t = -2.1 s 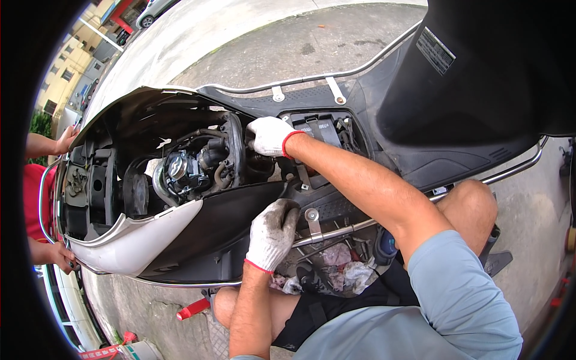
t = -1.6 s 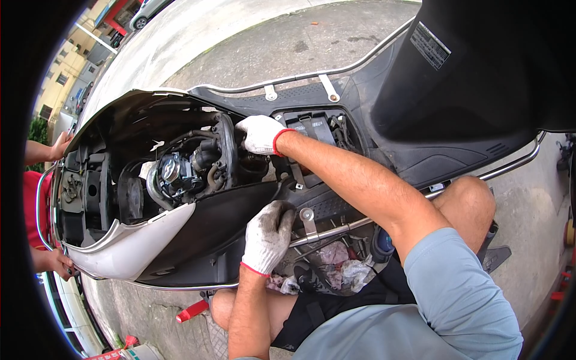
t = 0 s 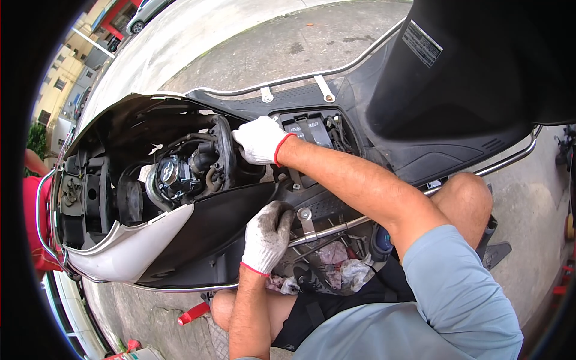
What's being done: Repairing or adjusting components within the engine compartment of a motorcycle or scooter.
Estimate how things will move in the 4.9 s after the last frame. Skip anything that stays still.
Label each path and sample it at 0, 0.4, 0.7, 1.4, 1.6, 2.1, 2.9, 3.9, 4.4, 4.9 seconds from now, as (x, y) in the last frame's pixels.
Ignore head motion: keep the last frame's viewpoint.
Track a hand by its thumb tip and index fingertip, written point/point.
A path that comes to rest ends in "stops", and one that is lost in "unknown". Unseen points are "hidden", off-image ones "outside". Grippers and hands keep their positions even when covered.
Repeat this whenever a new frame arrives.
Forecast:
right hand: (244, 146)/(245, 143) (240, 143)/(244, 137) (241, 145)/(246, 139) (240, 144)/(243, 139) (238, 143)/(243, 139) (239, 145)/(241, 138) (241, 143)/(246, 137) (244, 140)/(242, 135) (243, 141)/(241, 136) (244, 139)/(237, 133)

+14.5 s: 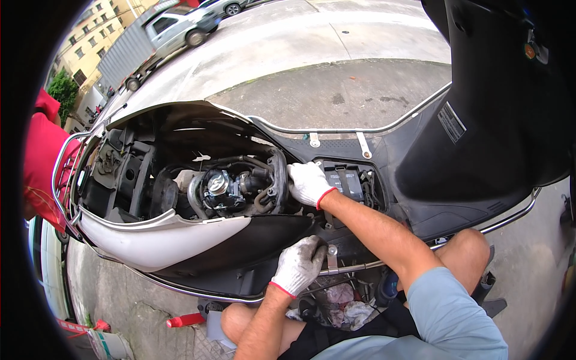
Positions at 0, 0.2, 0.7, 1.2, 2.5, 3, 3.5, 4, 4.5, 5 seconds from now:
right hand: (288, 184)/(292, 175) (289, 182)/(294, 173) (314, 193)/(316, 186) (307, 194)/(304, 188) stops

